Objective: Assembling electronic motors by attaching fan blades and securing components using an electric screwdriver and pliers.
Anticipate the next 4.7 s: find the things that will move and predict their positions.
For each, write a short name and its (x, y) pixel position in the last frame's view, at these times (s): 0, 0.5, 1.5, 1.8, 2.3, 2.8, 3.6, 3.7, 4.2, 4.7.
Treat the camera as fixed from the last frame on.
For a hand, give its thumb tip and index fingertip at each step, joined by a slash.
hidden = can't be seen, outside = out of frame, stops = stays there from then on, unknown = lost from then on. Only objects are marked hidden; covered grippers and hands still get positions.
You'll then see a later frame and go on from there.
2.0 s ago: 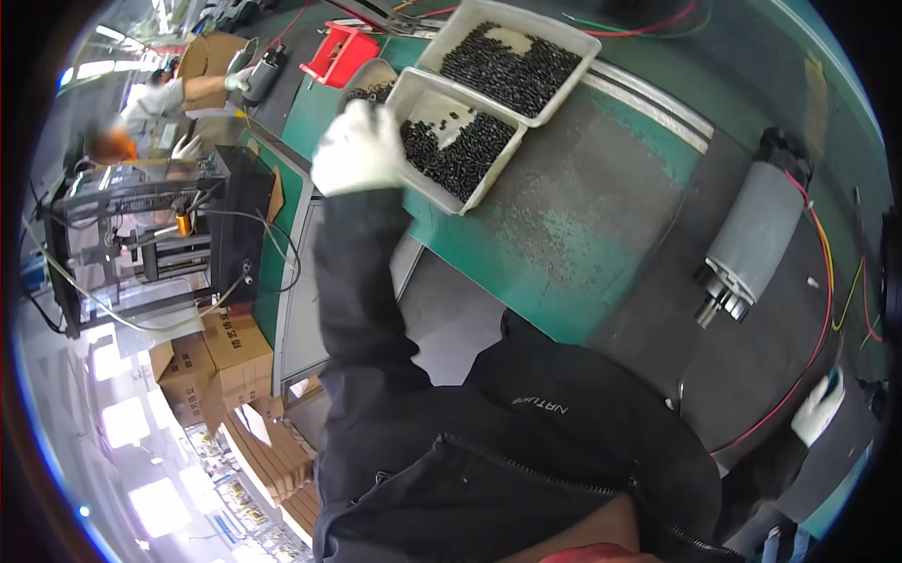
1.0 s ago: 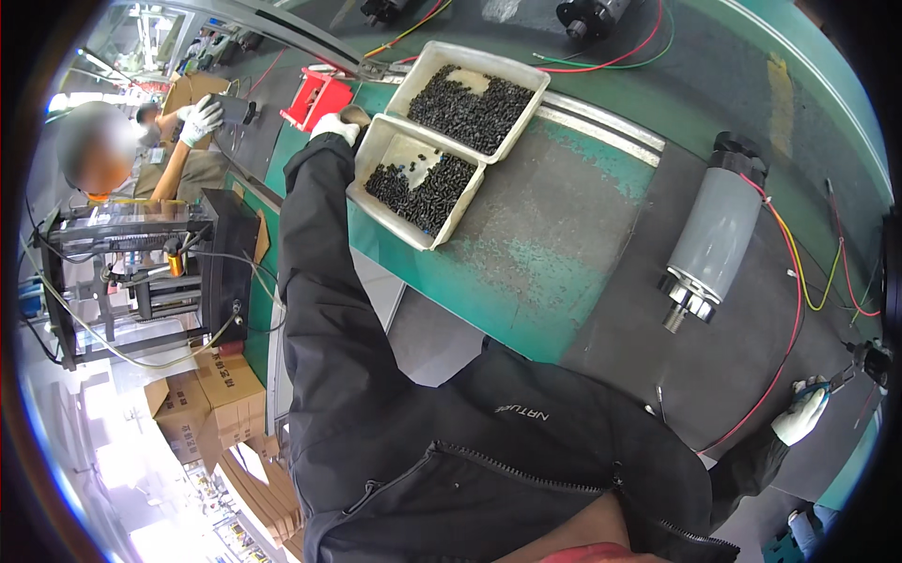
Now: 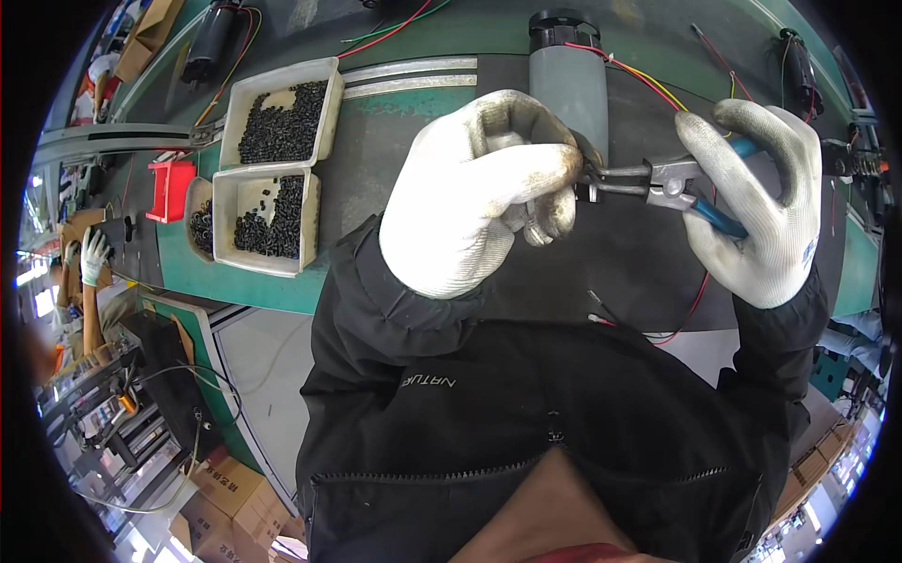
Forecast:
gray cylindrical motor with fan and wires: (569, 91) (569, 91) (625, 212) (624, 236) (629, 290) (625, 200) outside outside stops
blue-handled pliers: (676, 184) (671, 177) (762, 238) (741, 252) (794, 179) (736, 178) stops
left hand: (560, 153)/(561, 145) (555, 150)/(555, 146) (625, 305)/(607, 83) (631, 363)/(660, 226) (604, 391)/(650, 259) (645, 224)/(574, 44) (458, 275)/(456, 252) (472, 231)/(456, 197) (478, 44)/(443, 27) (661, 303)/(650, 280)
right hand: (732, 206)/(700, 123) (730, 197)/(684, 111) (753, 256)/(733, 174) (812, 287)/(777, 192) (764, 170)/(766, 117) (616, 271)/(647, 184) outside outside outside (582, 51)/(604, 72)

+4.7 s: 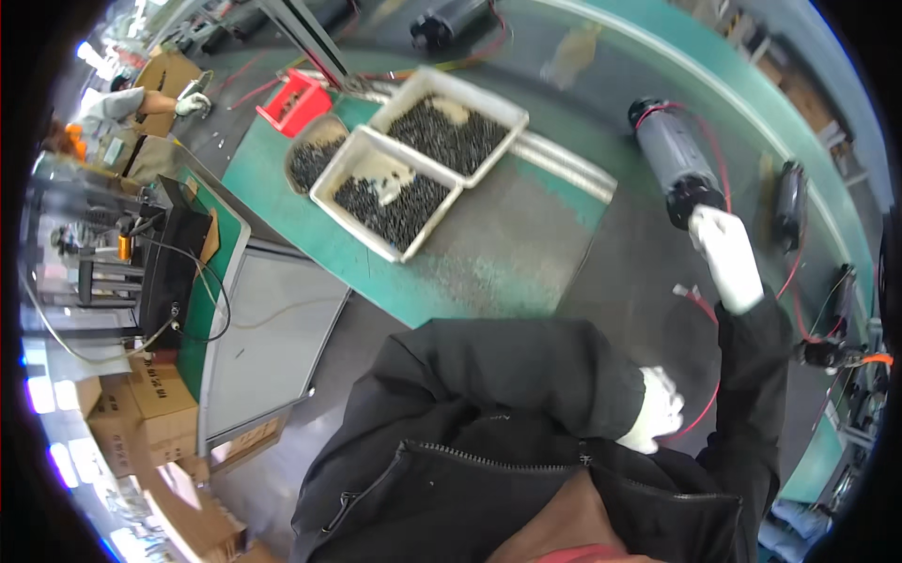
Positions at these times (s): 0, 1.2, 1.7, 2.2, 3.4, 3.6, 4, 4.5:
gray cylindrical motor with fan and wires: (675, 159) (640, 256) (640, 256) (640, 256) (648, 278) (643, 278) (650, 283) (652, 284)
black power screwdriver: (827, 355) (831, 349) (781, 356) (758, 340) (723, 350) (722, 340) (698, 335) (690, 342)
left hand: (663, 421)/(660, 401) (440, 108)/(430, 97) (662, 304)/(676, 290) (669, 301)/(692, 312) (635, 326)/(638, 336) (620, 317)/(641, 335) (629, 325)/(638, 341) (633, 328)/(634, 345)
right hand: (695, 221)/(701, 242) (809, 344)/(823, 324) (816, 454)/(831, 384) (800, 426)/(811, 380) (785, 397)/(791, 360) (787, 388)/(790, 351) (762, 386)/(770, 348) (753, 366)/(763, 330)

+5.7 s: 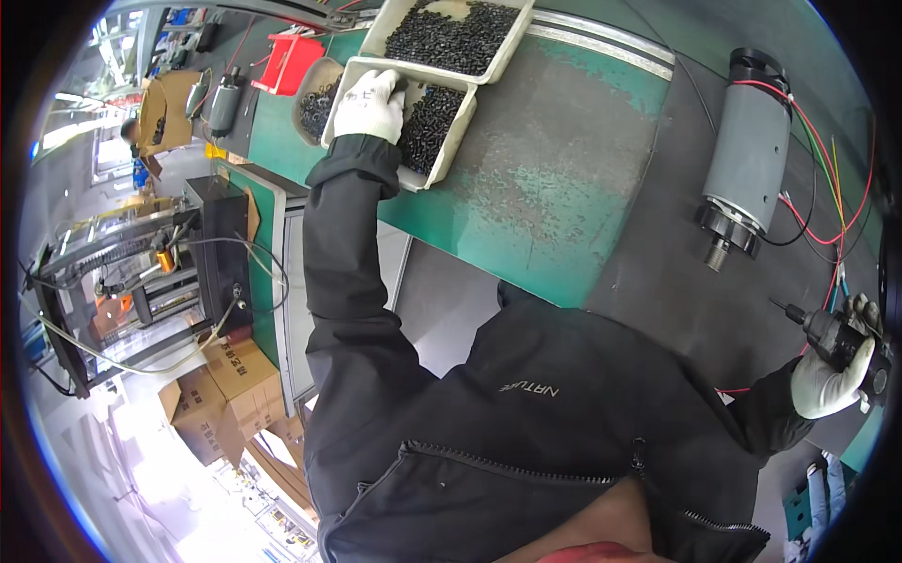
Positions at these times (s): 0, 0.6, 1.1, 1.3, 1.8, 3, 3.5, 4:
gray cylindrical motor with fan and wires: (747, 155) (747, 155) (747, 155) (747, 155) (740, 180) (744, 178) (761, 167) (761, 167)
blue-handled pliers: (840, 281) (840, 281) (840, 281) (840, 281) (840, 281) (840, 281) (844, 358) hidden
black power screwdriver: (839, 342) (833, 409) (806, 352) (809, 315) (793, 319) (870, 386) hidden hidden
left hand: (400, 92)/(394, 79) (718, 273)/(731, 271) (717, 266)/(711, 303) (710, 240)/(723, 270) (717, 253)/(723, 267) (713, 267)/(704, 245) (496, 155)/(497, 129) (328, 88)/(313, 86)

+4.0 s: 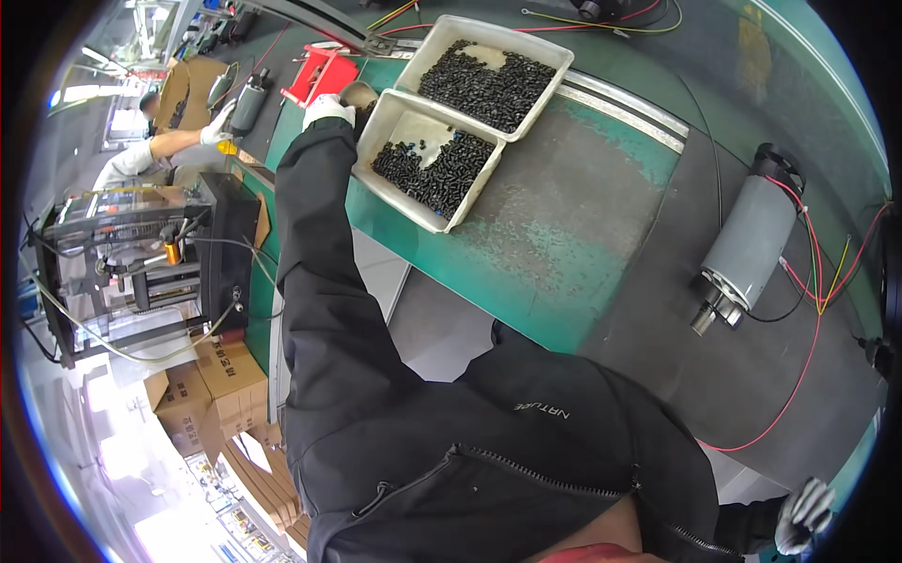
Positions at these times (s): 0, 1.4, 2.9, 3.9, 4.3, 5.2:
gray cylindrical motor with fan and wires: (753, 236) (753, 236) (753, 236) (761, 259) (757, 380) (719, 419)
blue-handled pliers: (809, 510) (836, 426) (848, 346) (842, 277) (821, 449) (820, 371)
left hand: (352, 108)/(336, 104) (362, 86)/(346, 84) (812, 244)/(820, 250) (819, 194)/(785, 153) (725, 461)/(837, 344) (697, 488)/(813, 420)

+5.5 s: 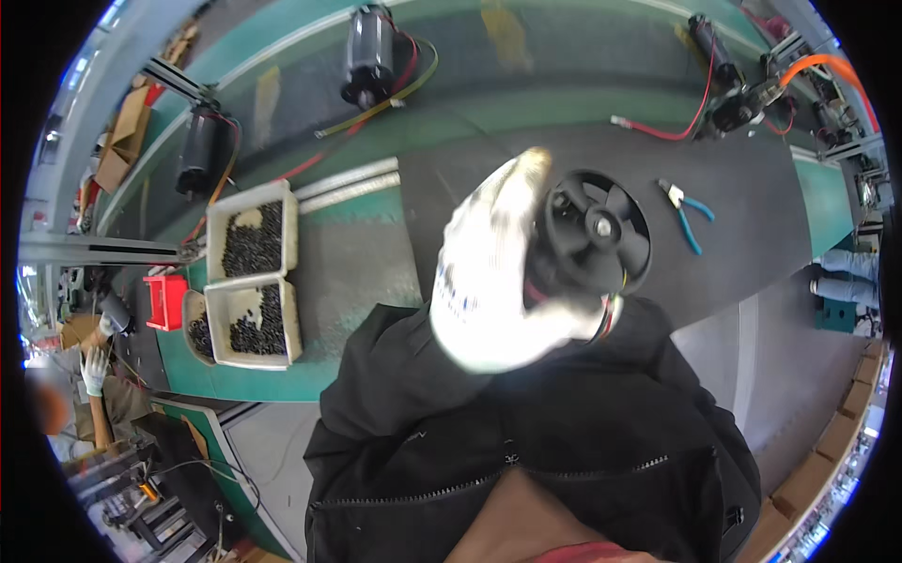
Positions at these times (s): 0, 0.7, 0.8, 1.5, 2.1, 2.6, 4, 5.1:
gray cylindrical motor with fan and wires: (592, 236) (561, 6) (564, 30) stops
gray cylindrical motor with fan and wires: (369, 56) (369, 56) (369, 56) (374, 46) (411, 146) (437, 178) (419, 194) (419, 194)
black power screwdriver: (737, 111) (737, 111) (737, 111) (737, 111) (737, 111) (737, 111) (656, 179) (635, 241)
left hand: (584, 286)/(534, 162) (478, 321)/(473, 297) (468, 319)/(464, 298) (461, 156)/(439, 139) (470, 225)/(429, 181) (298, 242)/(295, 238) (445, 245)/(475, 225) (518, 282)/(531, 275)
right hand: (537, 311)/(526, 258) outside (431, 40)/(430, 36) (376, 90)/(395, 88) (492, 177)/(519, 186) (489, 270)/(489, 271) (735, 161)/(676, 79) (690, 224)/(648, 155)

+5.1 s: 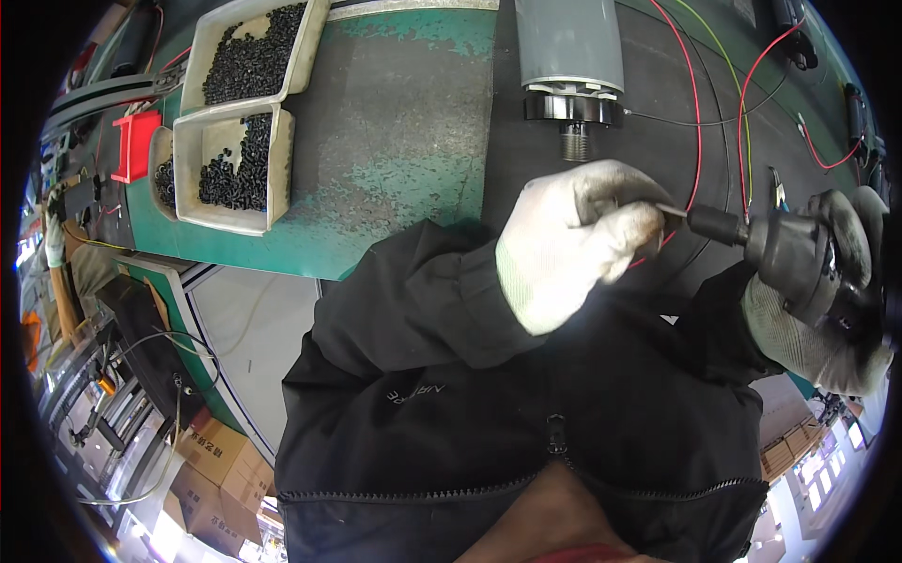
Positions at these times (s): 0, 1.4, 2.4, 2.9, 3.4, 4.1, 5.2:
gray cylindrical motor with fan and wires: (569, 56) (570, 67) (572, 27) (562, 36) (562, 36) (562, 36) (572, 59)
black power screwdriver: (803, 265) (777, 174) (830, 192) (797, 197) (795, 213) (783, 265) (668, 146)
left hand: (659, 219)/(662, 211) (557, 136)/(597, 147) (582, 165)/(563, 153) (228, 148)/(216, 153) (593, 199)/(610, 156) (592, 195)/(602, 192) (573, 133)/(595, 151)

